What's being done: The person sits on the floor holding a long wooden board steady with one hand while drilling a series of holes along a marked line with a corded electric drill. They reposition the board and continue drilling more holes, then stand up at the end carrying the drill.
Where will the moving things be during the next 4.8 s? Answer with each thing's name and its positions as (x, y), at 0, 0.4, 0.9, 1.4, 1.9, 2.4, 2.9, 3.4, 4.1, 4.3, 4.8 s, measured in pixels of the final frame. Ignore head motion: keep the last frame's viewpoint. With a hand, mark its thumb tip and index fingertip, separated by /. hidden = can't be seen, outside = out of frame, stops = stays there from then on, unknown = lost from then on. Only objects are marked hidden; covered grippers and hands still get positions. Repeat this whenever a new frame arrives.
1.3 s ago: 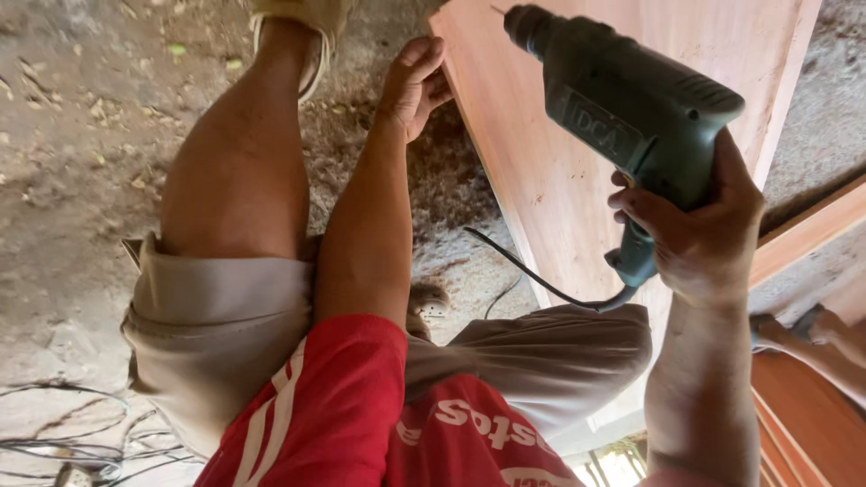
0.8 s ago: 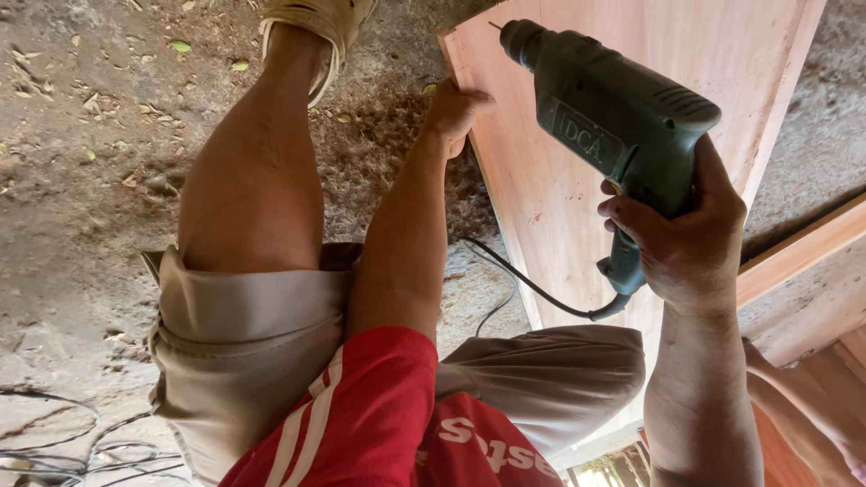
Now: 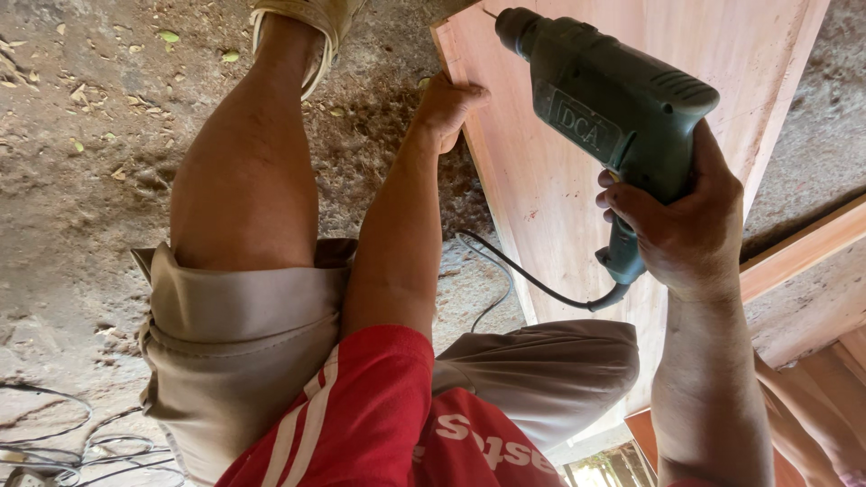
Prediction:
green electric drill: (617, 111) (620, 87) (620, 63) (611, 62) (582, 59) (800, 207) (625, 222) (696, 226) (631, 373) outside outside
black drill power cord: (528, 277) (528, 277) (528, 277) (528, 277) (528, 277) (528, 277) (528, 277) (528, 277) (528, 277) (528, 277) (387, 477)
left hand: (495, 95)/(489, 91) (496, 95)/(491, 90) (495, 96)/(488, 94) (497, 94)/(491, 90) (497, 79)/(482, 70) (496, 87)/(483, 85) (649, 165)/(596, 197) (794, 187)/(724, 167) outside/(678, 365) outside outside
right hand: (615, 183)/(640, 123) (633, 161)/(658, 102) (643, 140)/(664, 80) (640, 135)/(660, 61) (608, 129)/(653, 24) (751, 314)/(811, 260) (575, 289)/(654, 255) (583, 313)/(712, 281) (388, 466)/(489, 355) outside/(613, 476) outside

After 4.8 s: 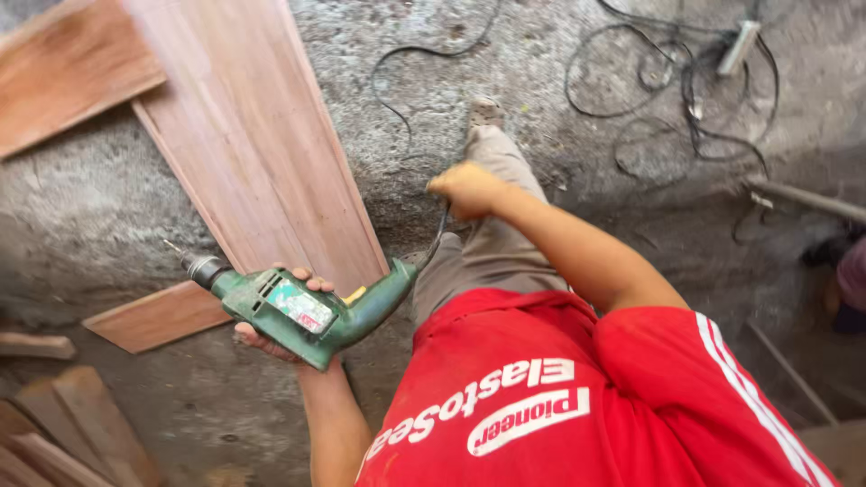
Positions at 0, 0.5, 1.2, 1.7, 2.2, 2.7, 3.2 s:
green electric drill: (291, 314) (322, 66) outside hidden hidden hidden hidden
black drill power cord: (444, 219) (579, 149) (569, 123) outside outside outside outside
left hand: (239, 334)/(282, 276) (212, 16)/outside outside unknown
right hand: (453, 208)/(432, 194) (662, 121)/(654, 90) (652, 133)/(670, 121) outside outside outside outside

